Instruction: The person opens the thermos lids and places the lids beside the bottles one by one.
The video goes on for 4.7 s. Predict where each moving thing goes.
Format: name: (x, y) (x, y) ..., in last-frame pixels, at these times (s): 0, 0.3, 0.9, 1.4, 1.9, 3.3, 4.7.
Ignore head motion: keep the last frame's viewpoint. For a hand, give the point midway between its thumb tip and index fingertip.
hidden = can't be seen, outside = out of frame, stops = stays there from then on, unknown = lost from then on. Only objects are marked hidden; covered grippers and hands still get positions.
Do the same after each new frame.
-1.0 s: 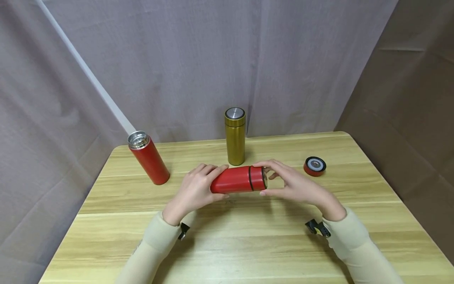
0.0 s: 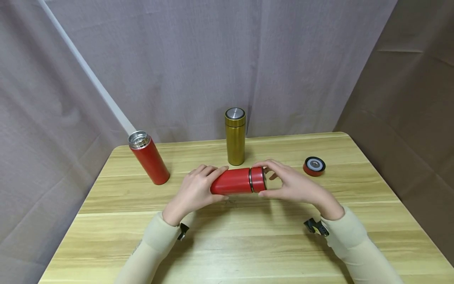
red thermos bottle: (230, 182) (230, 182) (230, 182) (230, 183) (231, 183) (230, 185) (210, 172)
red thermos lid: (258, 179) (258, 179) (257, 179) (258, 181) (260, 181) (266, 183) (319, 188)
left hand: (235, 182) (235, 182) (235, 183) (235, 184) (235, 183) (233, 185) (218, 174)
right hand: (263, 180) (262, 174) (261, 177) (260, 180) (263, 178) (271, 183) (319, 185)

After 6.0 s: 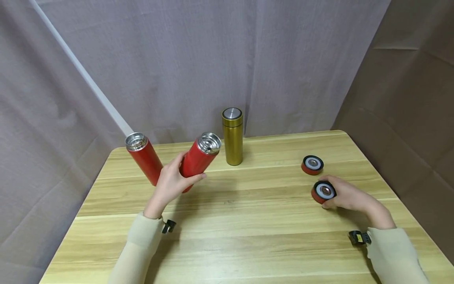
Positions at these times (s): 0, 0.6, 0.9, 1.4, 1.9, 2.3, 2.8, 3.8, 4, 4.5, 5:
red thermos bottle: (196, 162) (190, 151) (190, 149) stops
left hand: (207, 163) (201, 149) (201, 146) (202, 148) (201, 145) (197, 141) (189, 136) (234, 134) (238, 133) (243, 134) (246, 131)
right hand: (325, 193) (324, 192) (322, 191) (322, 191) (323, 191) (322, 184) (322, 164) (303, 163) (303, 163) (303, 161) (306, 161)

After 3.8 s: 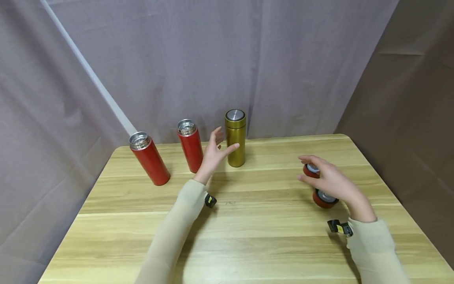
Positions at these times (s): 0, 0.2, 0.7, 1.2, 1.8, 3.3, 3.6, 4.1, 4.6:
gold thermos bottle: (236, 146) (236, 146) (236, 146) (238, 144) (234, 153) (238, 180) (239, 184) (238, 187) (236, 190)
gold thermos lid: (236, 118) (236, 118) (235, 119) (240, 116) (242, 123) (259, 171) (261, 175) (261, 178) (259, 181)
left hand: (236, 136) (241, 134) (246, 136) (248, 132) (247, 141) (248, 181) (250, 184) (249, 188) (247, 191)
right hand: (305, 165) (305, 165) (305, 164) (308, 164) (307, 163) (273, 170) (264, 172) (262, 178) (262, 181)

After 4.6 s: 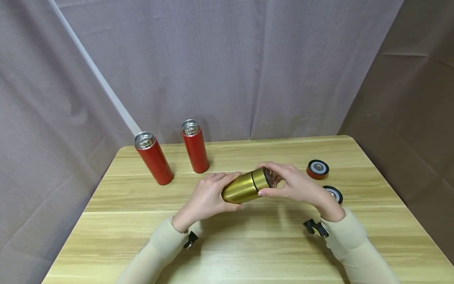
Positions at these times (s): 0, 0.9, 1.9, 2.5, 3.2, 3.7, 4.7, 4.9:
gold thermos bottle: (239, 189) (235, 191) (233, 190) (230, 192) stops
gold thermos lid: (262, 181) (259, 184) (256, 185) (253, 186) stops
left hand: (250, 191) (247, 192) (244, 191) (241, 192) stops
right hand: (265, 181) (263, 184) (264, 189) (260, 184) (259, 185) (260, 194) (258, 193) (257, 185)

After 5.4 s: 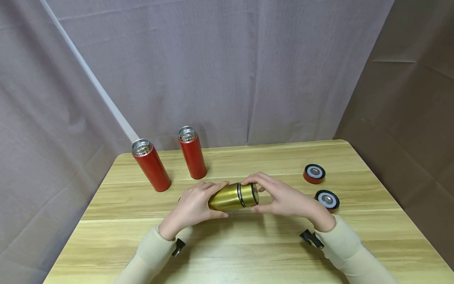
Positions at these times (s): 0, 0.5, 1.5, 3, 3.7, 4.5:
gold thermos bottle: (224, 199) (224, 199) (223, 198) (214, 193) (210, 191) (203, 188)
gold thermos lid: (248, 195) (248, 195) (252, 193) (266, 180) (283, 177) (287, 183)
left hand: (236, 198) (235, 200) (235, 199) (226, 195) (221, 192) (214, 189)
right hand: (254, 196) (252, 195) (254, 193) (272, 185) (288, 176) (291, 181)

